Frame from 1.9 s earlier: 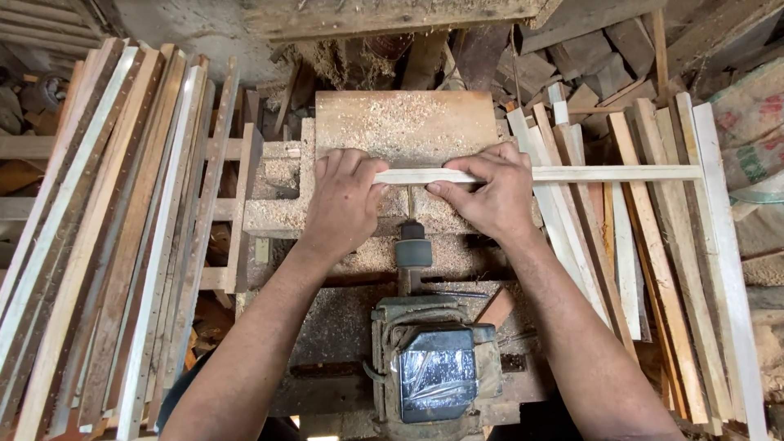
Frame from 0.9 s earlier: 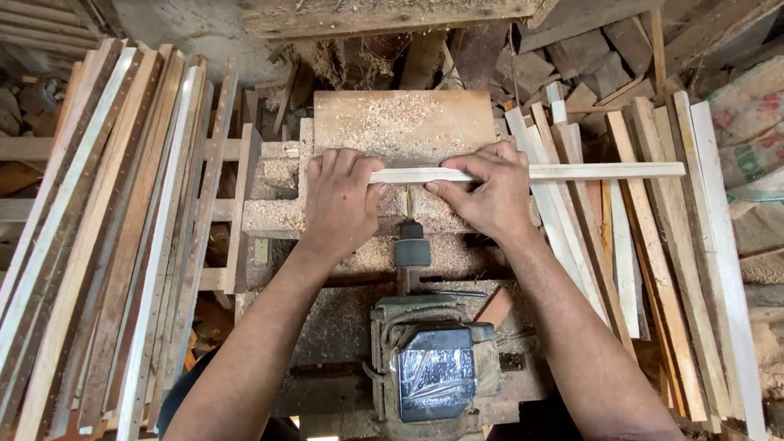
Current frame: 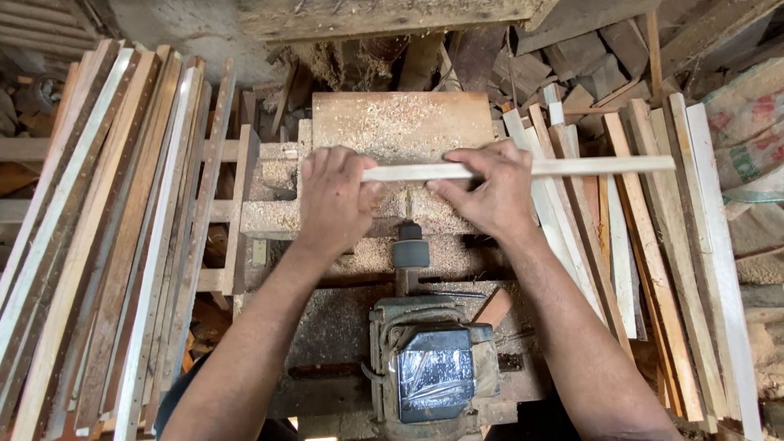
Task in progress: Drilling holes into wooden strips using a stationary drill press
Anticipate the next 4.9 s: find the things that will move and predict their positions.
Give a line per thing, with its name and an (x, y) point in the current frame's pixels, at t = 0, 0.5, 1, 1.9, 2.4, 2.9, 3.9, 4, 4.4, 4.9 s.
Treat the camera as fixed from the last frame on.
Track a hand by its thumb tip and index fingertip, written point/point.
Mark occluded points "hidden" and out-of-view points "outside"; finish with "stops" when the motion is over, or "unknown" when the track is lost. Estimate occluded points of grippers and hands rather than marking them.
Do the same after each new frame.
pale wooden strip: (488, 169) (481, 175) (481, 177) (463, 177) (446, 172) (444, 175) (426, 174) (426, 175) (425, 179) (408, 173)
right hand: (436, 181)/(451, 160) (429, 179)/(444, 168) (430, 180)/(446, 168) (429, 183)/(443, 171) (429, 180)/(444, 166) (428, 179)/(443, 167) (428, 183)/(443, 169) (427, 183)/(442, 169) (431, 184)/(442, 173) (434, 178)/(450, 166)

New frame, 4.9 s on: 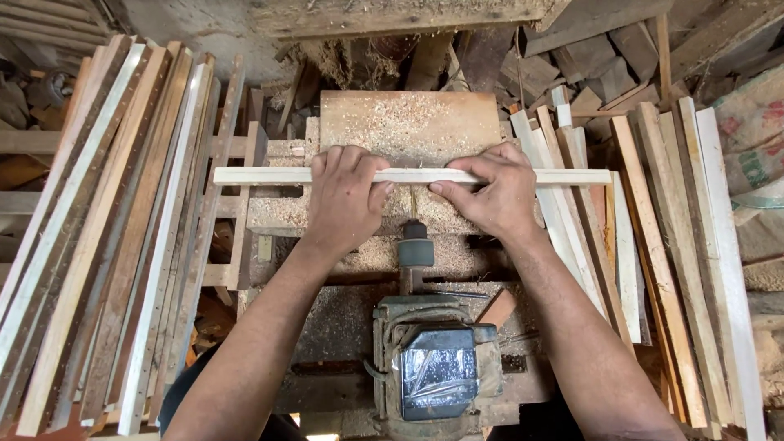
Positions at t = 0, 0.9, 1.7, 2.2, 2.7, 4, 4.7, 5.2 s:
pale wooden strip: (413, 175) (398, 173) (391, 181) (374, 174) (371, 180) (352, 182) (333, 176) (321, 176)

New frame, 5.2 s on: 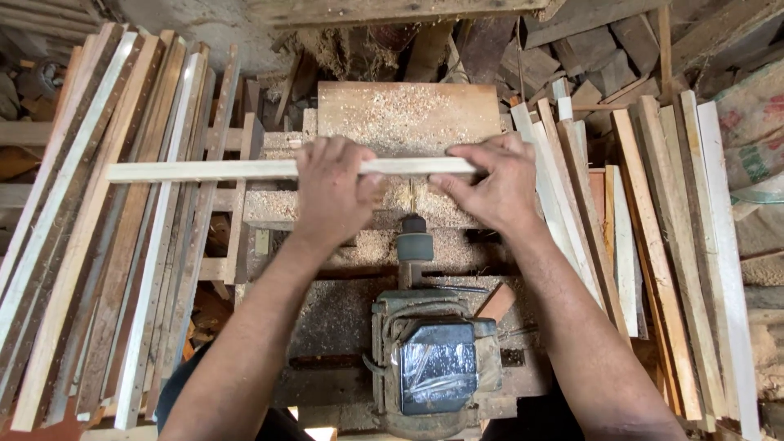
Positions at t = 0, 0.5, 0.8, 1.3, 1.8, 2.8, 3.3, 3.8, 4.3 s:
pale wooden strip: (318, 169) (312, 170) (312, 175) (300, 168) (296, 171) (279, 171) (263, 168) (259, 172) (258, 172)
left hand: (377, 168)/(372, 162) (384, 172)/(382, 167) (386, 180)/(383, 174) (385, 172)/(382, 163) (386, 174)/(382, 169) (384, 174)/(383, 169) (375, 168)/(375, 164) (389, 173)/(388, 166) (394, 185)/(389, 170)
right hand: (437, 173)/(452, 155) (433, 176)/(448, 164) (435, 182)/(450, 168) (432, 177)/(442, 163) (432, 180)/(441, 168) (430, 178)/(439, 165) (437, 175)/(444, 157) (432, 177)/(442, 164) (433, 184)/(443, 167)

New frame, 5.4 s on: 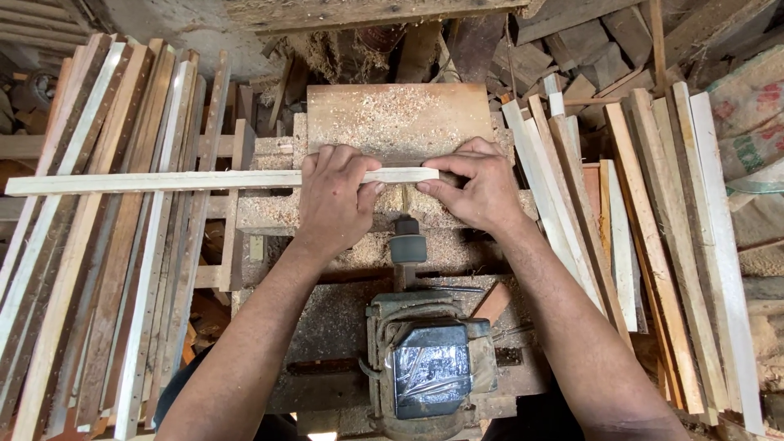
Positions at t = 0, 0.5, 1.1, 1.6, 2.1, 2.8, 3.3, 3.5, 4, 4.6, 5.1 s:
pale wooden strip: (229, 180) (221, 183) (209, 179) (207, 180) (202, 195) (135, 277) (102, 267) (119, 262) (147, 235) stops
left hand: (378, 182)/(377, 172) (374, 171)/(371, 169) (378, 177)/(382, 169) (377, 181)/(382, 173) (364, 182)/(342, 161) (139, 260)/(119, 226) (111, 320)/(70, 318) (108, 320)/(82, 320) (357, 227)/(344, 194) (600, 285)/(588, 251) (628, 296)/(614, 263)
right hand: (426, 181)/(429, 167) (427, 178)/(428, 162) (418, 179)/(417, 165) (418, 181)/(420, 168) (417, 177)/(417, 159) (179, 152)/(201, 169) (122, 229)/(119, 211) (129, 230)/(134, 222) (383, 205)/(374, 201) (626, 270)/(613, 284) (626, 271)/(614, 298)

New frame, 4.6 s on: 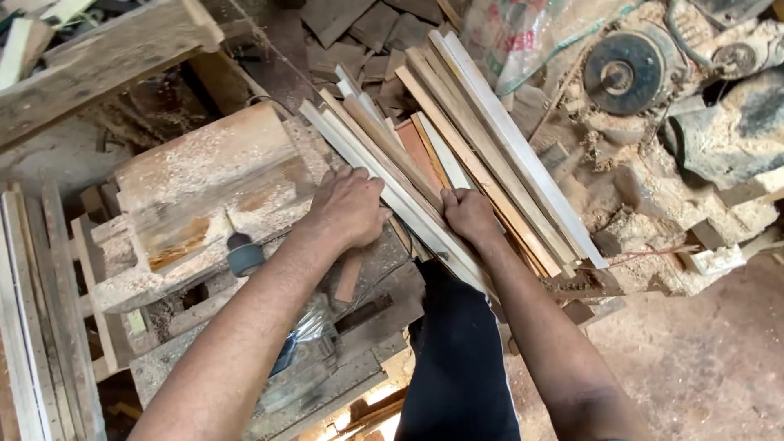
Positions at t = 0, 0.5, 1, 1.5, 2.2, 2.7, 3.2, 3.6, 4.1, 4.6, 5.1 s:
pale wooden strip: hidden hidden (435, 186) (431, 173) (428, 104) (384, 131) (290, 176) (265, 173) (282, 160) (289, 159) (307, 167)
left hand: (388, 215)/(378, 193) (409, 213)/(400, 193) (409, 217)/(403, 202) (405, 218)/(397, 205) (432, 119)/(412, 115) (337, 97)/(329, 99) (167, 226)/(156, 206) (152, 234)/(150, 223) (180, 221)/(177, 211) (173, 224)/(171, 207) (175, 219)/(175, 203)
right hand: (444, 192)/(446, 206) (442, 192)/(445, 217) (418, 180)/(416, 175) (421, 163)/(419, 162) (413, 112)/(430, 92) (385, 153)/(395, 116) (283, 187)/(275, 170) (255, 190)/(246, 176) (238, 197)/(231, 179) (240, 190)/(239, 176) (288, 183)/(285, 167)

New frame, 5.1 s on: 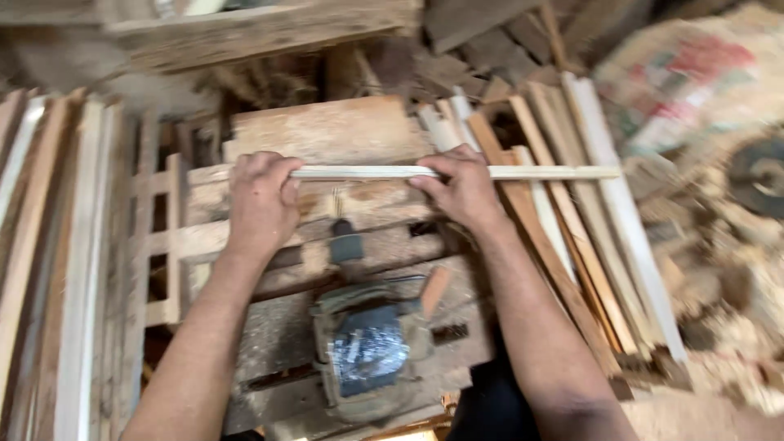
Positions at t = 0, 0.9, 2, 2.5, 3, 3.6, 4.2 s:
pale wooden strip: (443, 172) (531, 245) hidden hidden hidden hidden hidden
white and brown wooden strip: hidden hidden (558, 222) (489, 212) (319, 160) (573, 125) (136, 70)
left hand: (294, 184)/(300, 169) (474, 201)/(478, 171) (511, 236)/(512, 206) (442, 155)/(404, 173) (249, 154)/(254, 161) (369, 165)/(345, 99) (355, 193)/(351, 176)
right hand: (415, 181)/(420, 165) (498, 196)/(501, 191) (559, 202)/(549, 207) (501, 205)/(496, 242) (439, 180)/(446, 190) (392, 148)/(393, 136) (343, 166)/(313, 122)

